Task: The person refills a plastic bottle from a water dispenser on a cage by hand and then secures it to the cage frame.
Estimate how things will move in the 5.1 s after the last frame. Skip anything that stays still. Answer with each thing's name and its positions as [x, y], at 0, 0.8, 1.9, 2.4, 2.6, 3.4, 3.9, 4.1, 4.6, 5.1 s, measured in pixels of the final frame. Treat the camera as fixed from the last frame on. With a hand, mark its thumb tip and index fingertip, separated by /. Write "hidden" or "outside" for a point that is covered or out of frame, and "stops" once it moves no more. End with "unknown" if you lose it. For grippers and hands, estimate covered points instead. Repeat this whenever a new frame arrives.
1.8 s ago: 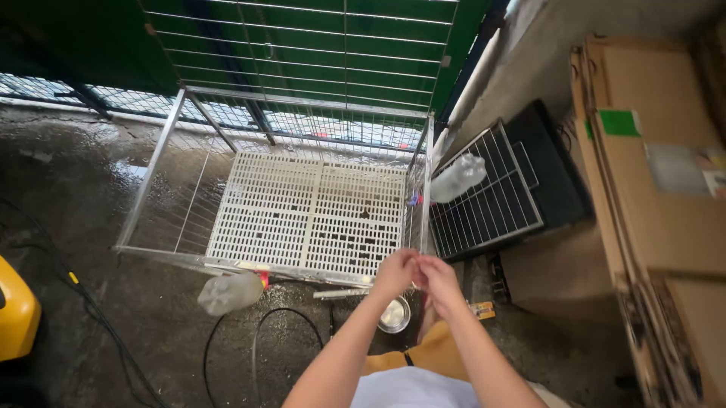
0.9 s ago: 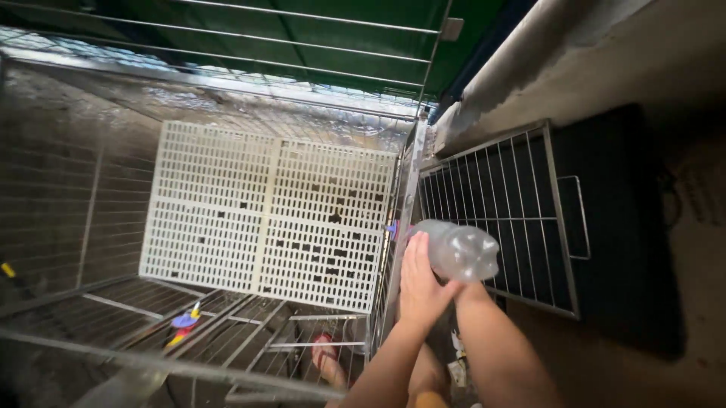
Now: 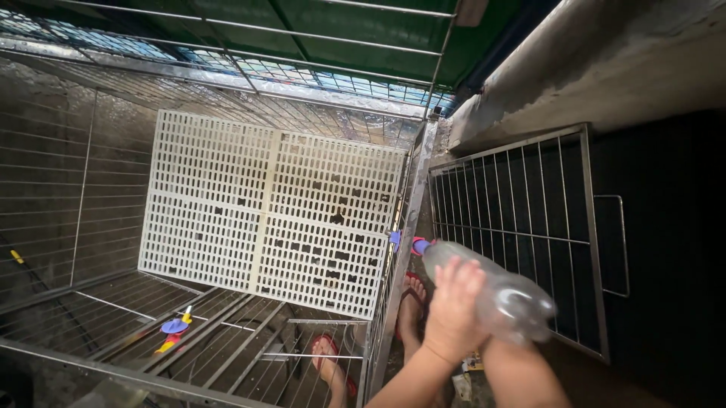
clear plastic bottle with purple nozzle: [485, 289] [514, 228] [517, 208] [539, 198] [553, 278] outside outside outside outside outside
small metal nozzle cap: hidden hidden hidden hidden [441, 194] outside hidden hidden hidden hidden
left hand: [496, 309]/[479, 270] [538, 254]/[529, 202] [536, 231]/[522, 183] [566, 221]/[530, 175] [548, 292]/[539, 255] outside unknown
right hand: [466, 249]/[439, 244] [512, 219]/[476, 212] [438, 233]/[435, 233] [491, 216]/[462, 209] [509, 228]/[487, 215] outside unknown

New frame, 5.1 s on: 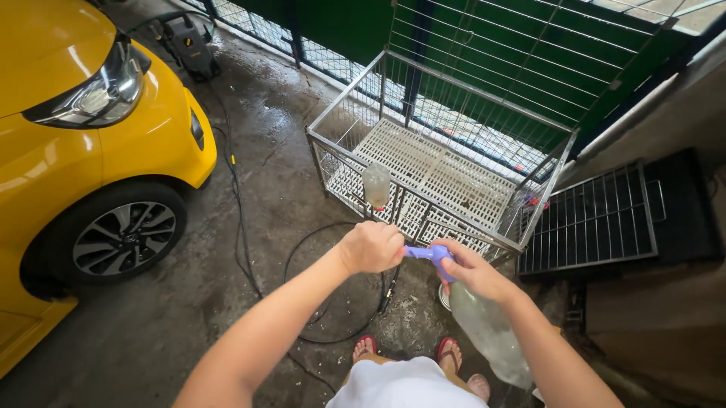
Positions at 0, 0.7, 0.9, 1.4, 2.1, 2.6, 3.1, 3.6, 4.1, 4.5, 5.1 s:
clear plastic bottle with purple nozzle: [482, 323] [403, 289] [356, 288] [329, 284] [295, 287] [309, 297] [310, 305] [333, 307] [310, 305] stops
small metal nozzle cap: hidden [402, 198] [379, 210] hidden hidden hidden hidden hidden hidden [383, 252] [389, 255]
left hand: [405, 249]/[394, 245] [399, 244]/[398, 239] [378, 243]/[384, 248] [388, 255]/[374, 259] [364, 243]/[361, 257] [366, 245]/[363, 263] [367, 255]/[365, 272] [366, 249]/[364, 278] [358, 249]/[361, 262] [357, 248]/[360, 265] [362, 251]/[361, 271]
right hand: [443, 259]/[430, 248] [399, 253]/[415, 239] [385, 278]/[387, 252] [388, 222]/[400, 247] [381, 243]/[392, 251] [391, 230]/[399, 254] [389, 234]/[399, 259] [365, 266]/[384, 265] [376, 266]/[381, 257] [384, 257]/[381, 252] [391, 254]/[390, 247]

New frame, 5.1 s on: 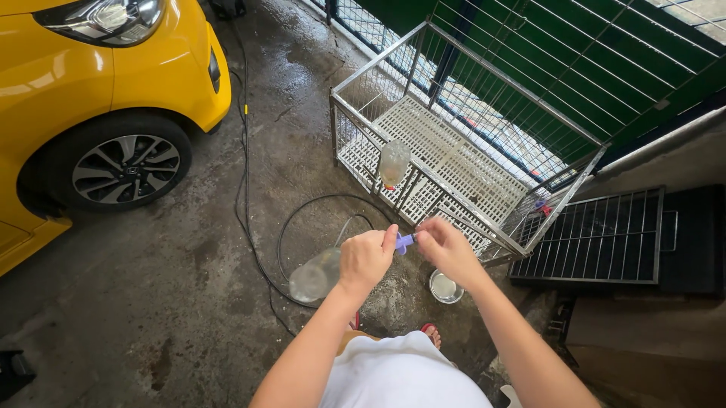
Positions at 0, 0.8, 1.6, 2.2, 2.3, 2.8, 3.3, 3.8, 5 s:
right hand: [419, 237]/[418, 229] [421, 233]/[421, 228] [417, 235]/[415, 230] [419, 244]/[413, 238] [421, 242]/[415, 237] [436, 233]/[420, 231] stops

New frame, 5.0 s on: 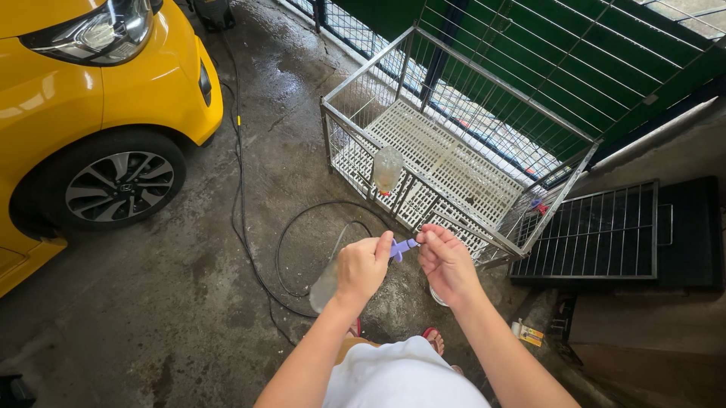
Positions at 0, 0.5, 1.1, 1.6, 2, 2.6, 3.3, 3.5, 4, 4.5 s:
clear plastic bottle with purple nozzle: [332, 282] [339, 278] [336, 276] [333, 277] [332, 278] [336, 279] [333, 279] [329, 278] [327, 278] [321, 272]
small metal nozzle cap: hidden hidden hidden hidden [435, 253] [435, 240] [437, 236] [435, 235] [425, 240] [426, 244]
right hand: [431, 234]/[426, 230] [425, 246]/[424, 233] [419, 248]/[420, 237] [421, 251]/[420, 239] [441, 236]/[424, 226] [449, 235]/[437, 232] [450, 231]/[446, 233] [448, 231]/[445, 231] [432, 240]/[430, 230] [430, 247]/[429, 239]

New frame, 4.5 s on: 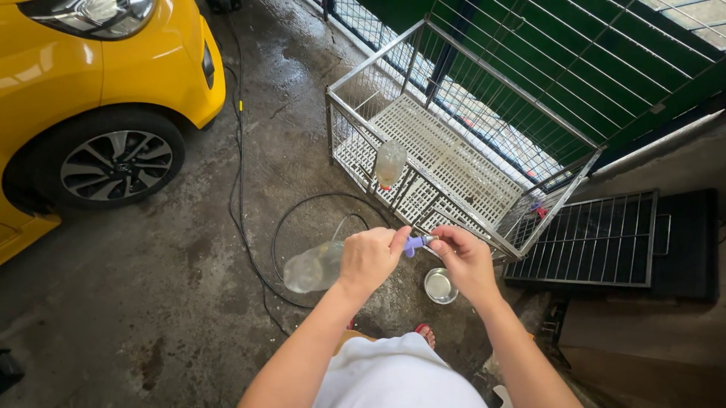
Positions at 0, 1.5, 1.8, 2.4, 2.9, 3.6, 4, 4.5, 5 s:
clear plastic bottle with purple nozzle: [324, 264] [330, 265] [331, 266] [337, 270] [332, 259] [334, 262] [333, 262] [357, 241] [503, 216]
small metal nozzle cap: [430, 239] [430, 243] [432, 244] [433, 246] [433, 248] [431, 248] [421, 220] [408, 188] [376, 228]
left hand: [407, 230]/[393, 247] [410, 229]/[398, 248] [412, 230]/[400, 249] [415, 234]/[408, 253] [413, 230]/[402, 250] [410, 232]/[404, 250] [410, 236]/[400, 251] [408, 217]/[391, 215] [404, 237]/[414, 241]
right hand: [434, 242]/[433, 234] [434, 236]/[436, 243] [437, 233]/[442, 247] [434, 245]/[438, 249] [434, 254]/[435, 246] [429, 254]/[432, 251] [423, 251]/[428, 258] [427, 239]/[396, 268] [492, 223]/[467, 216]

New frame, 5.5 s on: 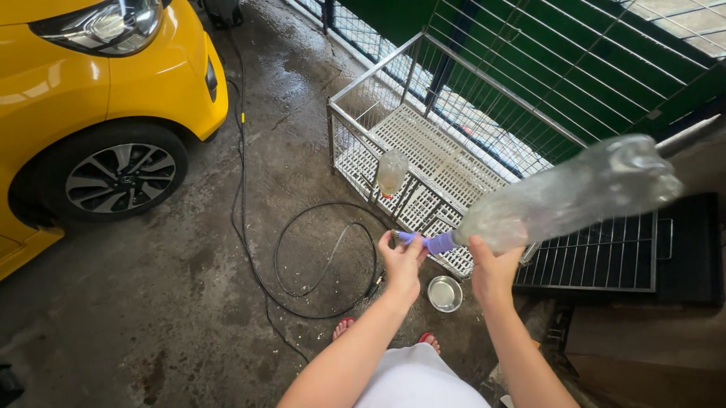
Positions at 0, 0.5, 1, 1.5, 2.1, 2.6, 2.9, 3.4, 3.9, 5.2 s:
clear plastic bottle with purple nozzle: [556, 202] [571, 209] [573, 208] [576, 214] [479, 247] [443, 256] [420, 253] [466, 225] [568, 233] [585, 260]
small metal nozzle cap: [396, 235] [397, 232] [397, 229] [395, 232] [382, 202] [374, 172] [366, 173] [336, 214] [404, 234] [408, 238]
left hand: [417, 239]/[396, 232] [420, 235]/[399, 227] [419, 237]/[394, 228] [418, 239]/[392, 233] [412, 224]/[413, 229] [390, 202]/[389, 210] [379, 202]/[378, 211] [359, 225]/[370, 230] [428, 245]/[445, 247] [418, 244]/[400, 239]
right hand: [475, 240]/[513, 215] [482, 245]/[523, 220] [483, 245]/[521, 218] [486, 248]/[520, 223] [479, 247]/[435, 248] [418, 279]/[407, 282] [438, 269]/[430, 267] [502, 277]/[504, 260] [459, 251]/[465, 237] [468, 257]/[473, 247]

